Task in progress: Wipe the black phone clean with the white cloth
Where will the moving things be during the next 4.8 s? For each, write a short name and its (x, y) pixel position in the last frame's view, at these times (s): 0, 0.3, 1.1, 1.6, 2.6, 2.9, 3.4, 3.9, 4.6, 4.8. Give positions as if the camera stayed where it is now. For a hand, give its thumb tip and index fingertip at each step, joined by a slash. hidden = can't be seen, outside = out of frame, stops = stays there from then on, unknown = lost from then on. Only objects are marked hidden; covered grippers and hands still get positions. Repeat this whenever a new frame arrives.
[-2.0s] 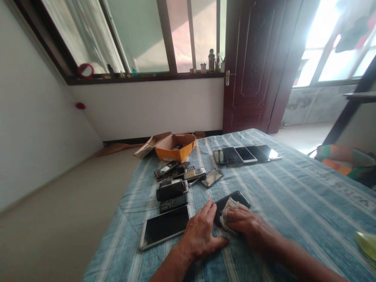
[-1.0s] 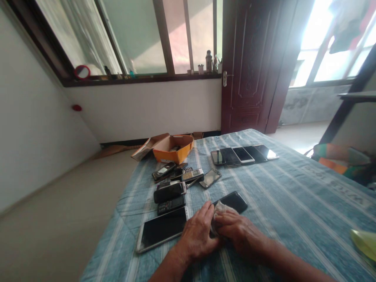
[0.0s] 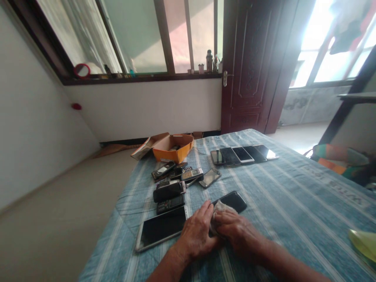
white cloth: (220, 211) (230, 209) (228, 208) (233, 207) (228, 210) (242, 204) (223, 212) (233, 208) (220, 212) (224, 212)
right hand: (219, 231)/(222, 245) (232, 223)/(230, 233) (227, 225)/(230, 238) (238, 220)/(233, 228) (230, 225)/(227, 235) (249, 214)/(238, 216) (223, 230)/(223, 241) (237, 220)/(230, 226) (215, 236)/(215, 243) (224, 229)/(223, 240)

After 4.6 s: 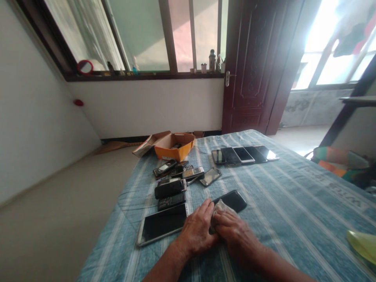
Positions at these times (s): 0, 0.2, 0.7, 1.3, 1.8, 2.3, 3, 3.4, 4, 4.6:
white cloth: (220, 210) (224, 210) (238, 205) (223, 211) (241, 205) (224, 214) (226, 216) (236, 211) (232, 204) (227, 205)
left hand: (219, 236)/(215, 204) (221, 240)/(215, 205) (223, 241)/(214, 204) (221, 238)/(213, 204) (224, 241)/(213, 203) (219, 236)/(213, 204) (219, 236)/(215, 204) (224, 242)/(214, 204) stops
right hand: (215, 233)/(214, 240) (224, 227)/(222, 237) (243, 218)/(232, 217) (223, 228)/(221, 238) (248, 216)/(236, 214) (223, 234)/(215, 231) (228, 238)/(216, 232) (246, 223)/(232, 217) (239, 214)/(226, 207) (236, 219)/(221, 209)

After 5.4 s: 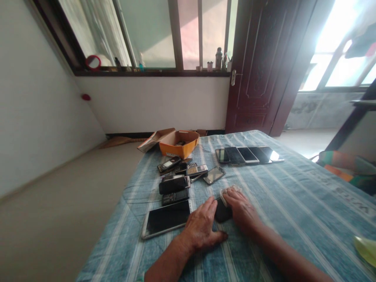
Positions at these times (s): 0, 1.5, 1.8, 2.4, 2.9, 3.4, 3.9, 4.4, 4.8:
white cloth: (226, 194) (229, 195) (219, 196) (237, 195) (222, 201) (241, 201) (223, 199) (224, 202) (221, 194)
black smartphone: (225, 208) (226, 207) (233, 204) (229, 207) (234, 204) (229, 207) (228, 206) (234, 205) (234, 204)
left hand: (224, 240)/(217, 202) (219, 223)/(215, 199) (215, 220)/(213, 197) (220, 223)/(214, 199) (215, 222)/(214, 199) (221, 223)/(214, 199) (218, 222)/(214, 199) stops
right hand: (232, 204)/(220, 195) (235, 201)/(226, 199) (218, 207)/(209, 204) (245, 200)/(234, 194) (225, 219)/(211, 210) (252, 212)/(239, 202) (230, 206)/(218, 200) (229, 222)/(213, 213) (217, 211)/(205, 201)

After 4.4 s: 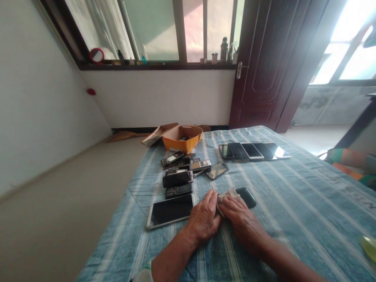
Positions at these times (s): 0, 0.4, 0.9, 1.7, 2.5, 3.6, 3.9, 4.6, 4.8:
white cloth: (227, 197) (223, 189) (226, 195) (226, 197) (225, 192) (226, 206) (234, 210) (225, 204) (235, 206)
left hand: (218, 216)/(217, 193) (218, 217)/(215, 191) (222, 224)/(217, 193) (223, 227)/(218, 195) (224, 228)/(218, 192) (226, 234)/(220, 196) (229, 239)/(221, 198) (225, 231)/(220, 197) (227, 234)/(221, 197)
right hand: (231, 217)/(216, 207) (220, 205)/(207, 195) (220, 217)/(209, 209) (223, 219)/(210, 207) (218, 211)/(209, 205) (229, 228)/(215, 218) (240, 231)/(224, 223) (224, 228)/(216, 227) (239, 225)/(226, 221)

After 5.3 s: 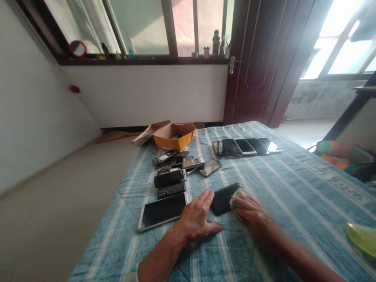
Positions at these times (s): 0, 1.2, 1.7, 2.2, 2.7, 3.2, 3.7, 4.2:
white cloth: (237, 199) (228, 200) (239, 200) (234, 189) (228, 194) (226, 180) (221, 192) (227, 182)
black smartphone: (227, 199) (228, 197) (227, 198) (224, 192) (226, 190) (223, 193) (226, 189) (223, 193)
left hand: (221, 231)/(214, 194) (220, 229)/(214, 192) (222, 230)/(214, 193) (221, 225)/(213, 192) (219, 215)/(214, 193) stops
right hand: (243, 214)/(229, 211) (227, 217)/(218, 219) (245, 213)/(231, 207) (239, 194)/(230, 199) (233, 209)/(220, 199) (233, 186)/(222, 181) (226, 206)/(213, 197) (234, 190)/(223, 183)

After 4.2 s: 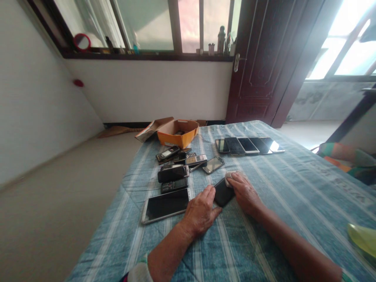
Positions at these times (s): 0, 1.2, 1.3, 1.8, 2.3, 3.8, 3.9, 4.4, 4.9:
white cloth: (229, 179) (231, 183) (233, 187) (225, 175) (229, 180) hidden (217, 180) (225, 182) (241, 176)
black smartphone: (225, 190) (225, 193) (225, 194) (225, 194) (227, 191) (225, 194) (225, 193) (233, 192) (233, 189)
left hand: (219, 210)/(217, 190) (219, 210)/(217, 190) (220, 210)/(217, 190) (219, 208)/(216, 189) (220, 204)/(218, 187) (224, 202)/(220, 177) (224, 203)/(220, 176) (224, 203)/(224, 178) (223, 204)/(224, 182)
right hand: (236, 188)/(225, 180) (236, 190)/(226, 185) (239, 194)/(229, 188) (229, 181)/(221, 180) (231, 186)/(225, 187) (219, 182)/(222, 186) (219, 182)/(221, 184) (225, 182)/(226, 185) (242, 177)/(236, 176)

